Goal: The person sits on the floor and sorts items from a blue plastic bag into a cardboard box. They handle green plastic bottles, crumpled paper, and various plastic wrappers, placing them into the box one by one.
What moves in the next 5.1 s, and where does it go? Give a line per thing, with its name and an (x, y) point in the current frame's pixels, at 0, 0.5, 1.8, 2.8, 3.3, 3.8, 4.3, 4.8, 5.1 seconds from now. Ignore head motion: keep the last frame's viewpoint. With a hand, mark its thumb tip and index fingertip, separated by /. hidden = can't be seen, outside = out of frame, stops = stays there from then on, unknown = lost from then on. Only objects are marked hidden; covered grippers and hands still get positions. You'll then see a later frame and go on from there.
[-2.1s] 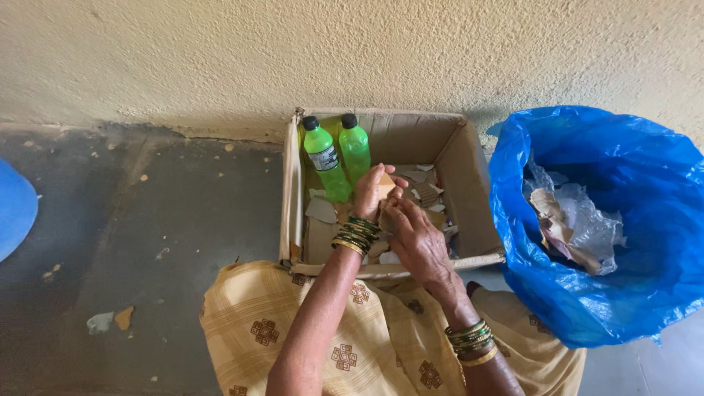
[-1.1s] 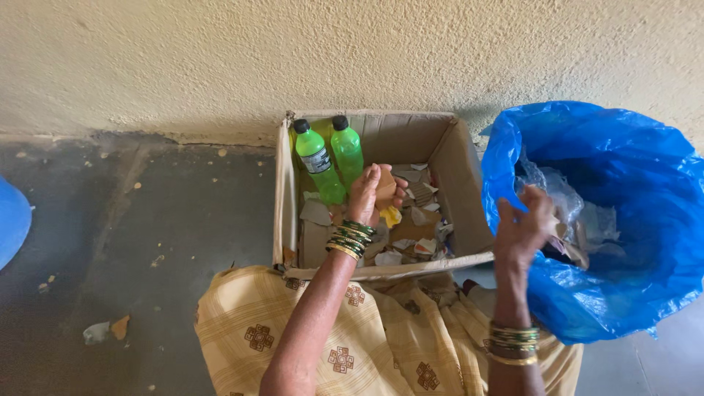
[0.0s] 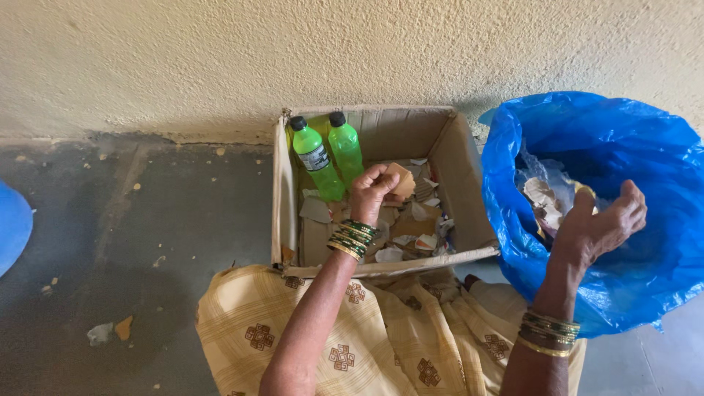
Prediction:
small brown cardboard scrap: (401, 181) (463, 182) hidden hidden hidden hidden hidden hidden hidden
yellow wrapper: (583, 192) (576, 238) stops
large torn brown cardboard piece: hidden hidden hidden (394, 191) (410, 203) (433, 202) (572, 201) (612, 209) (571, 229)
white cardboard scrap: hidden hidden hidden (401, 154) (394, 168) (395, 177) (388, 190) (392, 187) (397, 188)
thin brown cardboard scraps: hidden hidden hidden (383, 169) (390, 176) (389, 173) (391, 173) (396, 174) (400, 174)
left hand: (394, 176)/(395, 173) (401, 186)/(406, 179) (419, 205)/(413, 179) (393, 180)/(396, 165) (407, 188)/(405, 171) (406, 180)/(406, 171) (407, 179)/(407, 172) (393, 163)/(408, 171) (393, 162)/(417, 173)
right hand: (573, 190)/(606, 179) (465, 199)/(472, 193) (542, 202)/(558, 189) (525, 202)/(522, 189) (445, 213)/(454, 194) (471, 206)/(476, 191) (601, 214)/(602, 222) (648, 223)/(643, 232) (627, 229)/(654, 222)

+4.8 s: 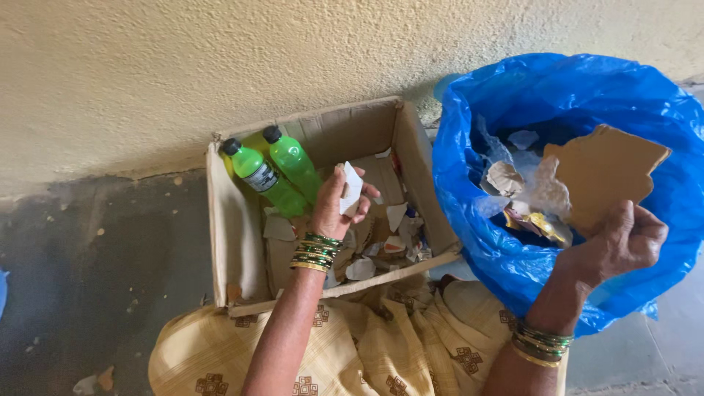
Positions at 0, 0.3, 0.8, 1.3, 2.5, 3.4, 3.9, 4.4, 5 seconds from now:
large torn brown cardboard piece: (602, 176) (557, 207) stops
white cardboard scrap: (351, 188) (357, 189) (376, 211) (415, 209) (556, 215) stops
thin brown cardboard scraps: (343, 179) (345, 180) (370, 196) (370, 198) (452, 191) hidden hidden hidden hidden
left hand: (334, 170)/(358, 173) (333, 169)/(366, 174) (353, 181)/(388, 203) (355, 180)/(388, 202) (359, 186)/(383, 182) (386, 267)/(368, 219) (383, 252)/(383, 220) (396, 249)/(377, 214) (355, 209)/(353, 199)
right hand: (627, 200)/(624, 209) (599, 212)/(629, 202) (394, 217)/(406, 198) (432, 209)/(433, 204) (458, 204)/(468, 199) (519, 194)/(540, 178) (504, 191)/(519, 179) (496, 188)/(505, 182) (482, 193)/(480, 181)

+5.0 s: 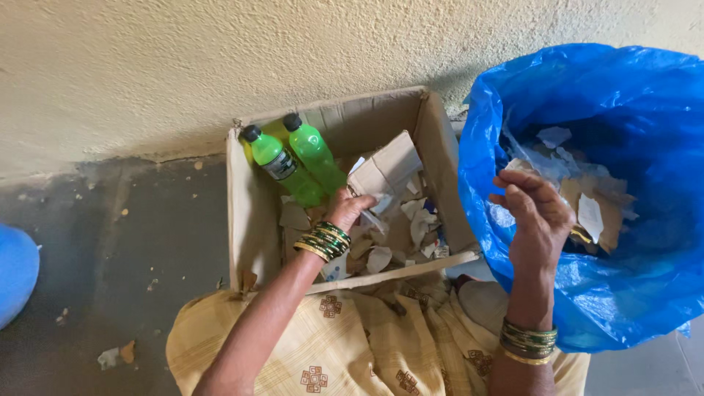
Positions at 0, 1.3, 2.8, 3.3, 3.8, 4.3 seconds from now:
rectangular creased cardboard piece: (386, 168) (399, 173) (419, 198) (431, 192) (494, 169) (591, 155)
crumpled white paper: (374, 215) (379, 229) (372, 235) (372, 229) (377, 217) (385, 212)
left hand: (373, 202)/(371, 192) (386, 206)/(386, 195) (370, 188)/(391, 196) (367, 188)/(384, 192) (373, 210)/(377, 173) (375, 207)/(378, 164)
right hand: (510, 191)/(508, 178) (399, 224)/(412, 211) (453, 201)/(454, 196) (469, 198)/(473, 186) (528, 196)/(538, 174) (558, 199)/(569, 183)

